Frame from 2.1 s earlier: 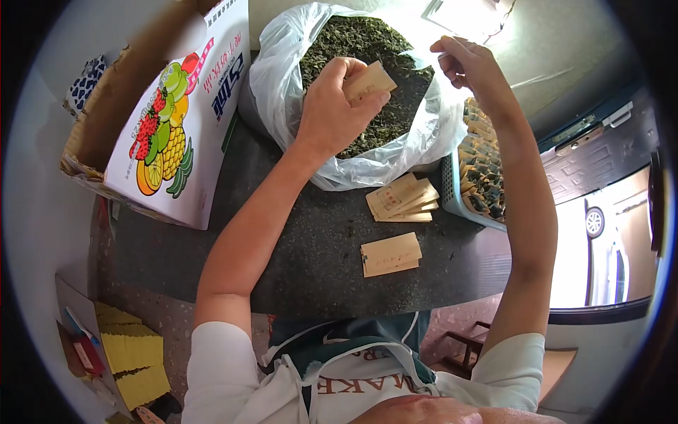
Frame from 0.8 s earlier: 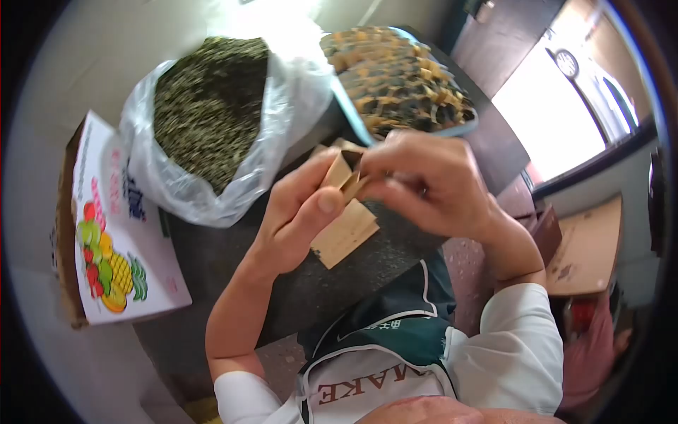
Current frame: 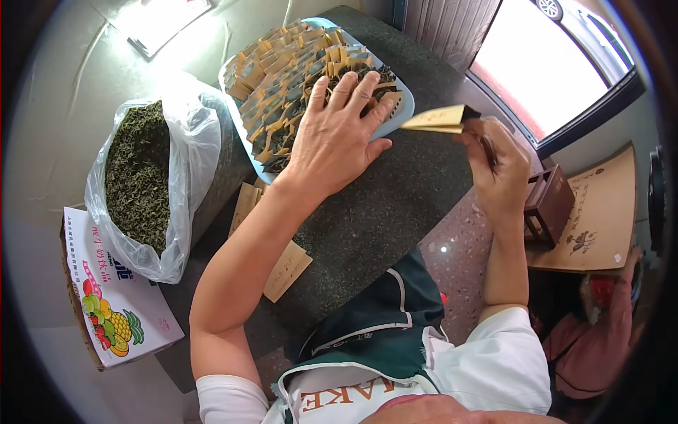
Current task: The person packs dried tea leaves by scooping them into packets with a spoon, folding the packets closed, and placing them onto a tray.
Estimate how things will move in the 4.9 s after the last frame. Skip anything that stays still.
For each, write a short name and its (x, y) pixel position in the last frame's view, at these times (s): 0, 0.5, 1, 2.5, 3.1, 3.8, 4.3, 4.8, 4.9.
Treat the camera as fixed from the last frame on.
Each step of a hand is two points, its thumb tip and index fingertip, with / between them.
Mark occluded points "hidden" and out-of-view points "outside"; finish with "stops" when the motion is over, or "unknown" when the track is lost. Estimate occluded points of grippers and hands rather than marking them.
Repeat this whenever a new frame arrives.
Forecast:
brown paper tea packet: (439, 120) (390, 116) hidden hidden hidden hidden hidden hidden hidden
left hand: (386, 140)/(391, 102) (383, 143)/(385, 91) (388, 196)/(398, 131) (340, 315)/(337, 307) (339, 315)/(336, 305) (340, 319)/(336, 311) (337, 322)/(335, 316) stops
right hand: (467, 137)/(465, 129) (407, 117)/(403, 106) (477, 229)/(489, 196) (360, 381)/(361, 363) (308, 409)/(282, 414) outside/(364, 399) outside/(363, 403) outside/(347, 409) outside/(359, 411)

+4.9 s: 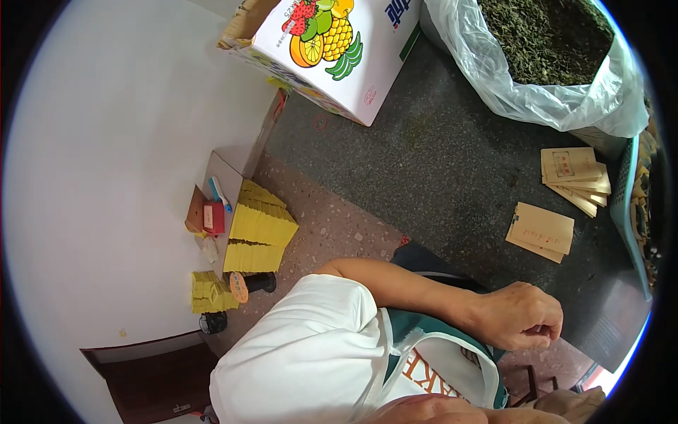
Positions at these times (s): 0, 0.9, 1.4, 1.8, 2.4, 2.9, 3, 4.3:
left hand: (539, 347)/(545, 336) (525, 360)/(530, 353) (522, 369)/(526, 361) (524, 359)/(529, 349) (474, 256)/(480, 231) (421, 201)/(416, 178) (411, 197)/(405, 174) (421, 163)/(398, 144)

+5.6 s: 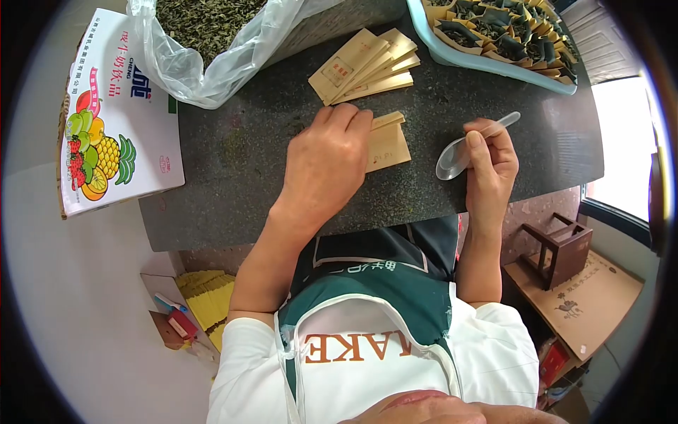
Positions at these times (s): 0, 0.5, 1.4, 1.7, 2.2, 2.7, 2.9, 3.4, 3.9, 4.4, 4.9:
clear plastic spoon: (474, 144) (478, 155) (403, 189) (392, 188) (387, 180) outside outside outside outside outside outside
brown paper tea packet: (377, 127) (347, 148) (324, 184) (343, 194) (345, 188) (234, 50) (223, 26) (206, 15) (198, 16) (200, 24) (187, 22)
left hand: (363, 142)/(362, 129) (339, 151)/(335, 144) (295, 175)/(296, 165) (331, 186)/(317, 157) (356, 217)/(330, 147) (240, 66)/(206, 37) (227, 30)/(197, 13) (214, 14)/(189, 4) (199, 16)/(183, 7) (208, 25)/(182, 16) (190, 21)/(170, 13)
right hand: (471, 134)/(467, 126) (492, 142)/(481, 132) (422, 188)/(428, 183) (372, 190)/(379, 178) (367, 187)/(371, 174) (214, 6)/(228, 9) outside outside outside outside outside

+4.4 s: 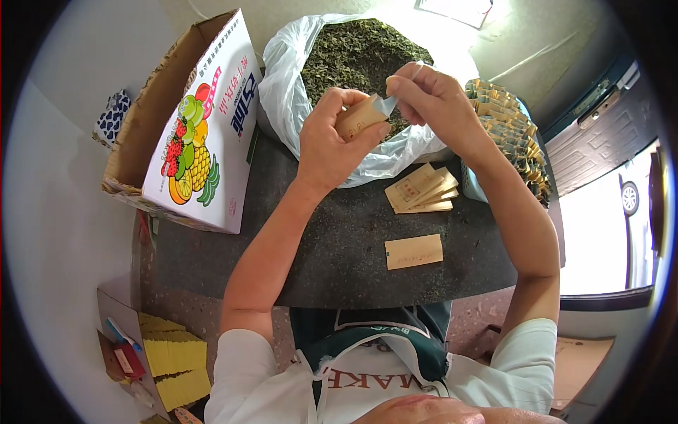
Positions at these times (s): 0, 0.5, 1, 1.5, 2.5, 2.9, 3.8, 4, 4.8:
clear plastic spoon: (395, 98) (416, 87) (415, 73) (413, 61) (409, 52) (406, 57) (401, 68) (394, 74) (392, 61)
brown paper tea packet: (361, 119) (352, 109) (348, 103) (355, 91) (361, 84) (356, 85) (369, 86) stops
left hand: (389, 133)/(365, 108) (379, 121)/(356, 96) (375, 116)/(350, 91) (381, 101)/(355, 81) (384, 91)/(359, 76) (379, 92)/(355, 74) (391, 94)/(367, 77) (397, 94)/(372, 72) (397, 97)/(369, 74)
right hand: (389, 78)/(396, 98) (419, 57)/(420, 80) (365, 83)/(365, 91) (424, 41)/(416, 55) (419, 40)/(414, 39) (367, 75)/(365, 81) (401, 49)/(400, 66) (390, 58)/(391, 73) (394, 45)/(394, 40)

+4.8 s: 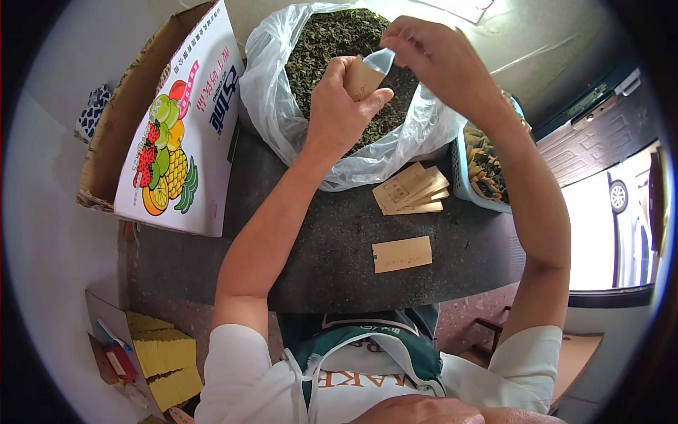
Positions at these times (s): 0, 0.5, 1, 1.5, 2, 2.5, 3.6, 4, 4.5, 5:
clear plastic spoon: (387, 55) (401, 47) (416, 38) hidden hidden hidden hidden hidden hidden hidden
brown paper tea packet: (364, 78) (360, 82) (355, 72) (436, 162) (530, 254) (561, 229) hidden hidden hidden hidden
left hand: (389, 94)/(360, 68) (391, 96)/(364, 80) (390, 86)/(358, 67) (452, 189)/(464, 110) (503, 243)/(528, 215) (525, 221)/(542, 201) (558, 350)/(557, 340) (526, 372)/(535, 359) (498, 384)/(508, 373) (498, 346)/(500, 331)
right hand: (390, 38)/(390, 32) (368, 68)/(369, 65) (424, 37)/(421, 33) (460, 182)/(461, 167) (529, 270)/(537, 271) (563, 245)/(563, 242) (518, 255)/(521, 246) (513, 293)/(507, 302) (440, 280)/(441, 272) (445, 280)/(447, 274)

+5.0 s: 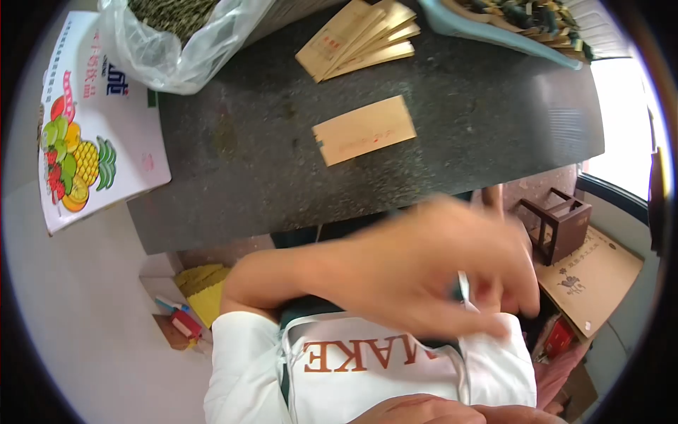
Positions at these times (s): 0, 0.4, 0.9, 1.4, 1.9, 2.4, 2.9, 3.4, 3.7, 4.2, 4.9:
clear plastic spoon: hidden hidden hidden hidden hidden hidden hidden hidden hidden (515, 308) (484, 149)
brown paper tea packet: (364, 130) (364, 130) (364, 130) (364, 130) (364, 130) (364, 130) (364, 130) (385, 122) (391, 116) (395, 113) (342, 116)
right hand: (471, 158)/(473, 149) (472, 153)/(476, 143) (466, 157)/(470, 147) (473, 152)/(483, 136) (573, 183)/(567, 177) unknown

